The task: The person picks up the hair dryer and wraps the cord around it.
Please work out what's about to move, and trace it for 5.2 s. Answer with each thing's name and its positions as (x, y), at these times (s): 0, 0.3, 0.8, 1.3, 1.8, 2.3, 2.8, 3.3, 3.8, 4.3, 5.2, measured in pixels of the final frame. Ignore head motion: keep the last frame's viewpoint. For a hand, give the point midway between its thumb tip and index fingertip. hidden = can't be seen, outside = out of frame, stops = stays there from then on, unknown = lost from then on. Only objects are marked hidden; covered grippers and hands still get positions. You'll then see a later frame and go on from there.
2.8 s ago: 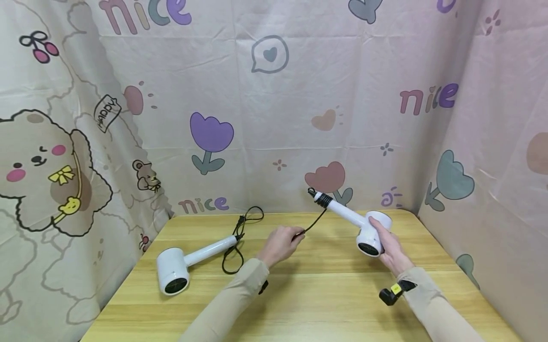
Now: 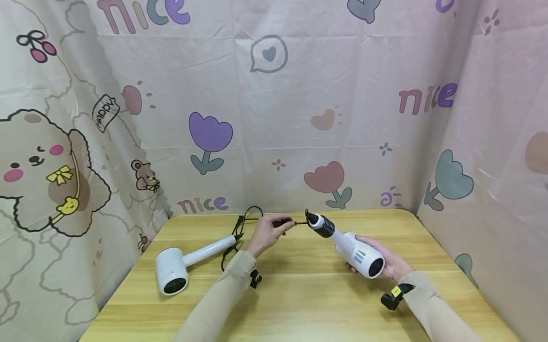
white hair dryer with black cord: (345, 243) (343, 236) (342, 231) (338, 227) (335, 229) (338, 234) (346, 241) (354, 245) (359, 248) stops
left hand: (289, 224) (290, 231) (298, 235) (297, 234) (296, 231) (300, 237) (311, 247) (320, 255) (323, 262) (321, 270) (318, 273)
right hand: (348, 245) (348, 241) (349, 232) (347, 227) (352, 226) (349, 228) (355, 234) (364, 239) (372, 242) (372, 236) (339, 240)

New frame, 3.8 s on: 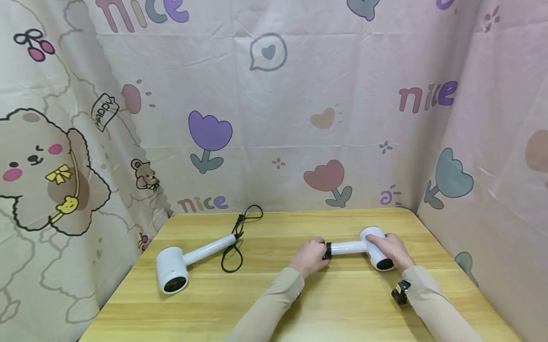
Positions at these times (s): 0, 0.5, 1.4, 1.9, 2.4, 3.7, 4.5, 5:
white hair dryer with black cord: (189, 257) (189, 257) (189, 257) (189, 257) (189, 257) (192, 257) (196, 254) (220, 239)
left hand: (323, 261) (321, 269) (318, 272) (297, 265) (261, 256) (173, 252) (169, 252) (200, 240)
right hand: (372, 241) (372, 235) (339, 239) (340, 244) (340, 242) (338, 242) (334, 243) (321, 241)

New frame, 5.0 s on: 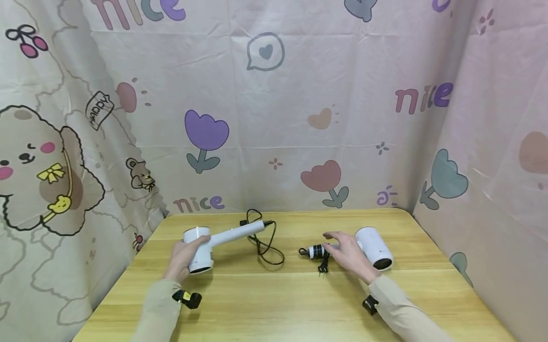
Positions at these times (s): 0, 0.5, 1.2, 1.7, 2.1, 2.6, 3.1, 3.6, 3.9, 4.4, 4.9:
white hair dryer with black cord: (216, 239) (237, 229) (246, 233) (248, 231) (248, 233) (248, 237) (245, 242) (242, 240) (245, 238) (248, 231) (248, 229)
left hand: (196, 241) (216, 226) (225, 228) (227, 225) (227, 227) (228, 231) (226, 235) (222, 230) stops
right hand: (318, 242) (289, 235) (291, 224) (287, 229) (287, 225) (282, 228) (279, 234) (275, 247) (276, 245) (285, 219) (288, 216)

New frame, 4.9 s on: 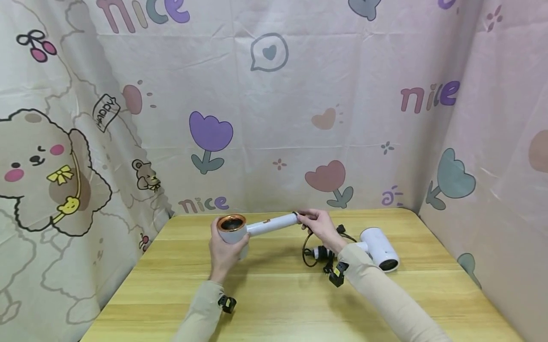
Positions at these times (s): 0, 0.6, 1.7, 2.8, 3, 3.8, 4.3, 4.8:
right hand: (292, 216) (291, 221) (298, 229) (290, 214) (288, 218) (291, 225) (290, 230) (298, 230)

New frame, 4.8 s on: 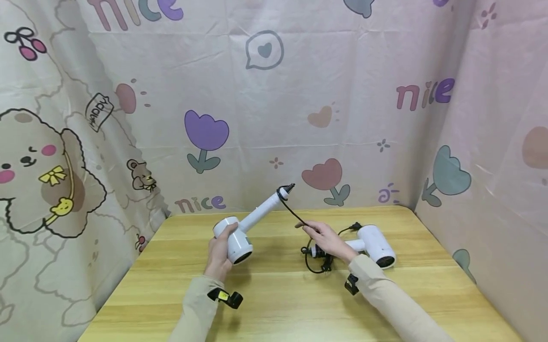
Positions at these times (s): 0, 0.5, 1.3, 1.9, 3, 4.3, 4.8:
white hair dryer with black cord: (245, 225) (241, 223) (254, 239) (250, 238) (241, 216) stops
left hand: (225, 228) (224, 225) (237, 237) (231, 228) (215, 217) (218, 221) (221, 223)
right hand: (295, 229) (307, 222) (311, 211) (302, 207) (293, 216) (295, 223) (302, 218)

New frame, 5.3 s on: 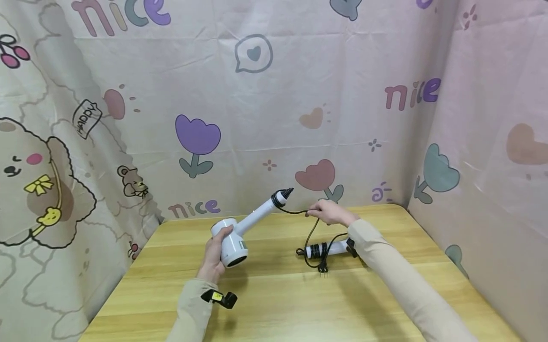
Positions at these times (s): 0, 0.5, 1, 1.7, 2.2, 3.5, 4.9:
white hair dryer with black cord: (242, 227) (247, 236) (244, 235) (245, 234) (243, 226) (224, 222) (245, 232)
left hand: (224, 229) (227, 233) (222, 228) (224, 228) (218, 226) (196, 227) (228, 232)
right hand: (302, 216) (302, 205) (298, 204) (289, 210) (285, 216) (292, 233) (312, 233)

